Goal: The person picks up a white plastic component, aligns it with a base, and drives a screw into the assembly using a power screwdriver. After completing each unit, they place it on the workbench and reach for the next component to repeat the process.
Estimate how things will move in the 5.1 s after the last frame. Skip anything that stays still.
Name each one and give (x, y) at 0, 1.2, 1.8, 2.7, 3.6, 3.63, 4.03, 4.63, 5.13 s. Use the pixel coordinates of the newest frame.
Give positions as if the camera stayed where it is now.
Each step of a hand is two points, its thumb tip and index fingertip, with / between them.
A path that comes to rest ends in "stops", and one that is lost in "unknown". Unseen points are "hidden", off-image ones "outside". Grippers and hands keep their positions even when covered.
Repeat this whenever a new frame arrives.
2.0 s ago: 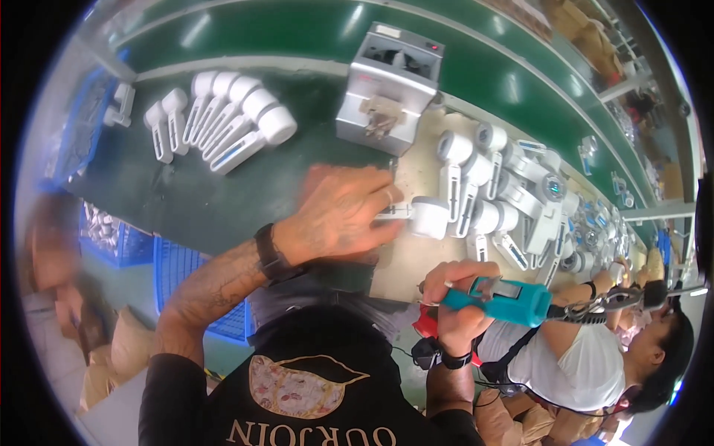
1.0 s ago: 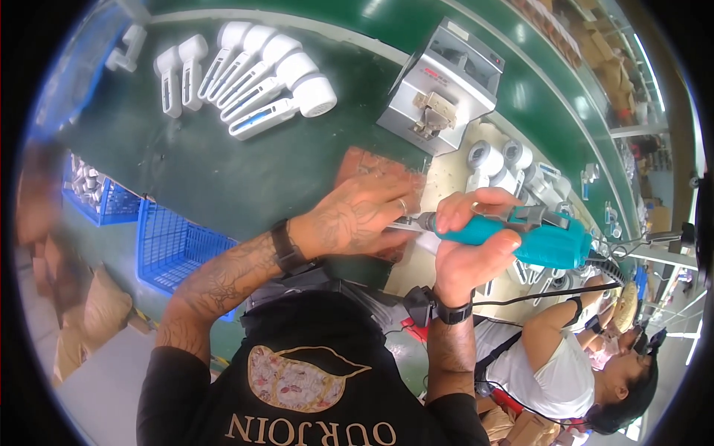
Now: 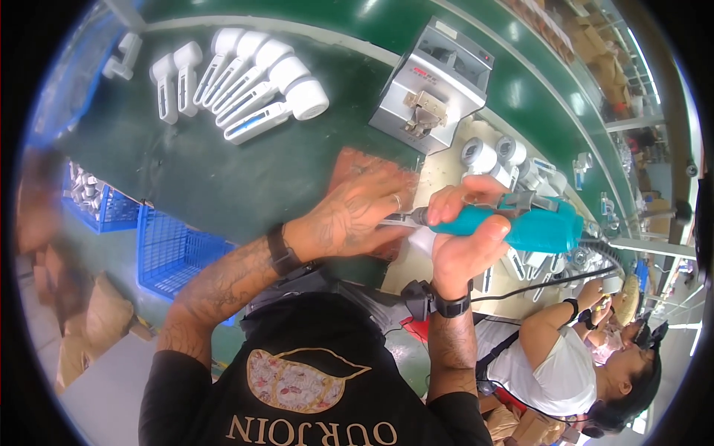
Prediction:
teal electric screwdriver: (510, 225) (518, 159) (499, 181) (497, 93) (504, 206) (506, 208) (473, 204) (521, 287) (503, 291)
white handheld fan: (407, 229) (411, 206) (405, 206) (400, 202) (402, 202) (403, 203) (393, 203) (406, 232) (294, 132)
left hand: (404, 230)/(405, 207) (403, 216)/(412, 184) (403, 217)/(410, 186) (397, 208)/(410, 182) (397, 208)/(408, 182) (400, 209)/(411, 182) (388, 215)/(408, 190) (380, 242)/(395, 231) (277, 150)/(268, 132)
right hand: (509, 231)/(468, 175) (502, 142)/(472, 130) (479, 169)/(459, 157) (477, 70)/(459, 75) (490, 199)/(463, 174) (488, 201)/(463, 177) (429, 199)/(428, 196) (514, 299)/(483, 252) (485, 306)/(462, 261)

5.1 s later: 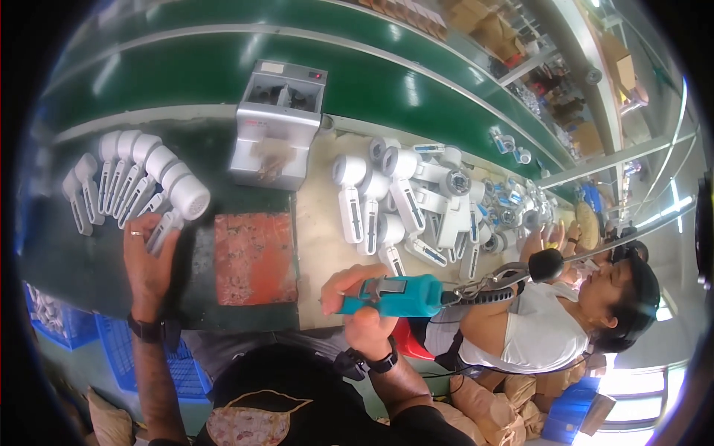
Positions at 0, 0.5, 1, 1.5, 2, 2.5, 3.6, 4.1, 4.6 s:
teal electric screwdriver: (393, 298) (387, 294) (382, 298) (400, 303) (429, 317) (431, 332) (320, 112) (342, 197) (343, 202)
white handheld fan: (177, 214) (186, 222) (179, 226) (173, 188) (134, 193) stops
white handheld fan: (349, 193) (349, 193) (349, 193) (349, 193) (349, 193) (348, 179) (289, 255) stops
white handheld fan: (163, 196) (163, 196) (163, 196) (142, 189) (118, 184) stops
white handheld fan: (146, 183) (146, 183) (146, 183) (125, 179) (104, 177) stops
left hand: (170, 235)/(157, 222) (179, 243)/(166, 230) (178, 252)/(161, 218) (190, 187)/(178, 156) (290, 189)/(278, 168) (412, 190)/(386, 181) (293, 265)/(285, 239) (290, 262)/(286, 229) (293, 262)/(288, 232)
right hand: (367, 321)/(345, 282) (364, 318)/(341, 276) (351, 318)/(335, 279) (391, 325)/(363, 284) (410, 341)/(388, 293) (411, 355)/(389, 311) (295, 99)/(284, 112) (314, 197)/(308, 183) (315, 202)/(309, 197)

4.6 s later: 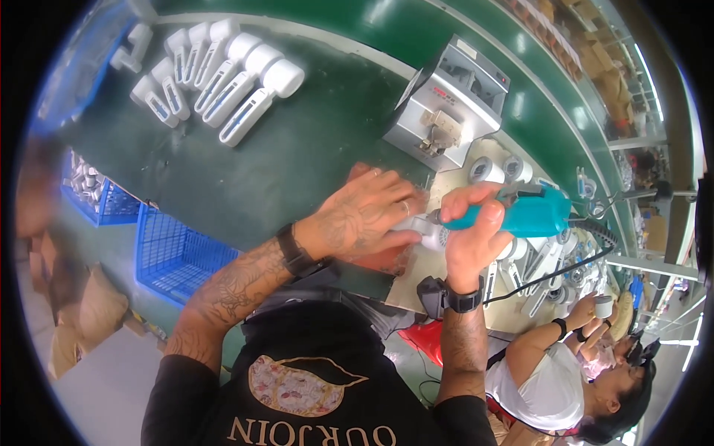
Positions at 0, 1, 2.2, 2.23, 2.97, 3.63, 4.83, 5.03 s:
teal electric screwdriver: (511, 212) (502, 121) (504, 235) (505, 235) (523, 340) (521, 372) (543, 277) (547, 191)
white handheld fan: (416, 229) (407, 219) (406, 220) (405, 220) (283, 104) stops
white handheld fan: hidden hidden hidden hidden (516, 230) (514, 223) (426, 238) (427, 220)
left hand: (414, 238)/(422, 208) (403, 228)/(417, 206) (401, 226)/(420, 204) (401, 228)/(421, 206) (392, 152)/(396, 132) (506, 264)/(515, 243) (405, 234)/(407, 219) (409, 229)/(415, 202)
right hand: (495, 203)/(473, 190) (486, 103)/(463, 105) (476, 233)/(461, 217) (476, 234)/(460, 218) (509, 358)/(495, 307) (500, 383)/(495, 335) (551, 288)/(508, 233) (553, 172)/(514, 147)

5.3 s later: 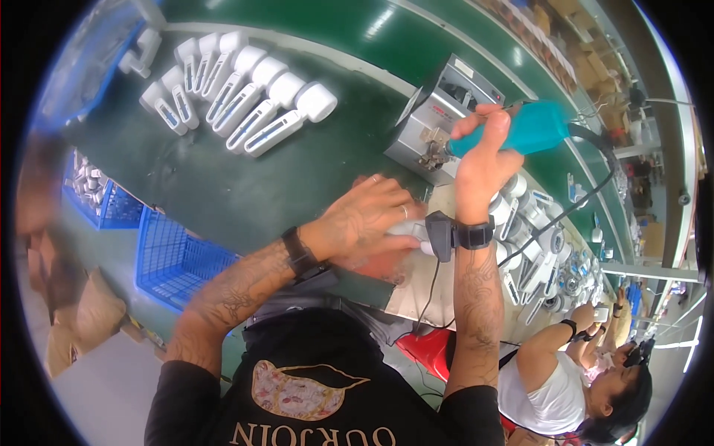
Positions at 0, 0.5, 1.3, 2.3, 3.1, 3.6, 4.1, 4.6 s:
teal electric screwdriver: (513, 132) (523, 201) (502, 210) (518, 188) (500, 236) (509, 269) (512, 335) (506, 346)
white handheld fan: (411, 231) (423, 233) (417, 230) (416, 232) (411, 230) (419, 251) (328, 128) (317, 134)
left hand: (412, 245)/(421, 214) (413, 244)/(422, 215) (413, 242)/(418, 212) (403, 233)/(419, 214) (402, 232)/(418, 214) (393, 258)/(410, 241) (312, 154)/(321, 131) (482, 226)/(466, 203)
right hand: (502, 112)/(479, 111) (509, 183)/(483, 168) (485, 202)/(466, 197) (510, 170)/(480, 161) (481, 229)/(463, 218) (509, 271)/(478, 240) (503, 349)/(482, 306) (488, 361)/(477, 311)

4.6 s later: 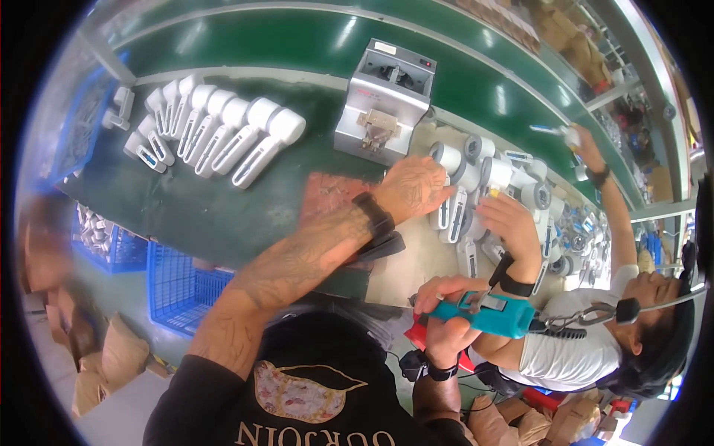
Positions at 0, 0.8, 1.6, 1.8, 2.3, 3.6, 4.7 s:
teal electric screwdriver: (484, 314) (465, 268) (426, 85) (424, 91) (446, 162) (424, 89) (439, 190)
white handheld fan: (443, 178) (381, 212) (358, 213) (358, 211) (368, 213) (358, 210) (364, 209)
left hand: (450, 196)/(431, 178) (370, 223)/(372, 204) (370, 224)/(372, 196) (371, 225)/(376, 196) (368, 226)/(374, 195) (368, 221)/(374, 196) (364, 219)/(376, 195)
right hand: (460, 332)/(447, 281) (438, 280)/(431, 241) (407, 70)/(394, 81) (401, 76)/(389, 89) (420, 155)/(409, 147) (402, 72)/(391, 83) (412, 184)/(403, 181)

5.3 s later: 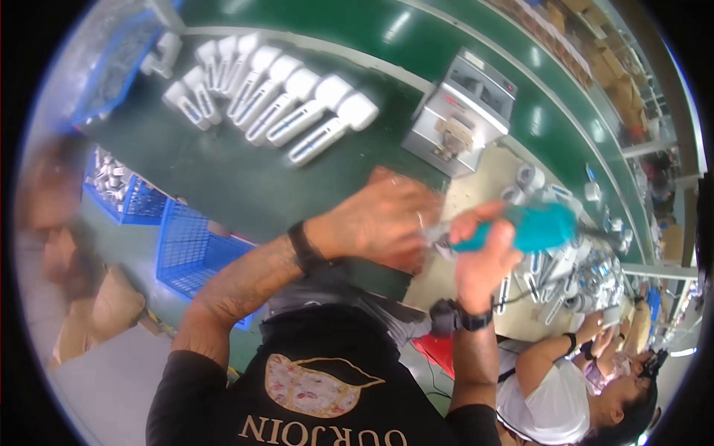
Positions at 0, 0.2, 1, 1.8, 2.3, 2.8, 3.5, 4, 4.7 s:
teal electric screwdriver: (517, 230) (542, 295) (525, 318) (527, 353) (526, 356) (526, 349) (562, 227) (519, 117) (526, 185)
white handheld fan: (282, 104) (282, 104) (277, 96) (282, 84) stops
white handheld fan: (311, 109) (311, 109) (305, 99) (307, 89) stops
white handheld fan: (335, 127) (335, 127) (359, 122) (325, 108) stops
white handheld fan: (436, 234) (425, 228) (378, 120) hidden hidden hidden hidden hidden hidden
white handheld fan: hidden (510, 220) (510, 220) (510, 220) (494, 223) (499, 220) (446, 231) (425, 211) hidden
left hand: (418, 233)/(433, 214) (396, 234)/(414, 216) (378, 134)/(384, 97) (487, 193)/(484, 180) (486, 224)/(474, 210) (479, 231)/(470, 211) (432, 235)/(436, 220) (430, 228)/(436, 200) unknown
right hand: (509, 226)/(484, 212) (559, 303)/(516, 267) (523, 332)/(499, 289) (507, 364)/(497, 317) (502, 368)/(494, 321) (506, 360)/(495, 312) (573, 224)/(533, 185) (505, 96)/(485, 100) (512, 170)/(492, 160)

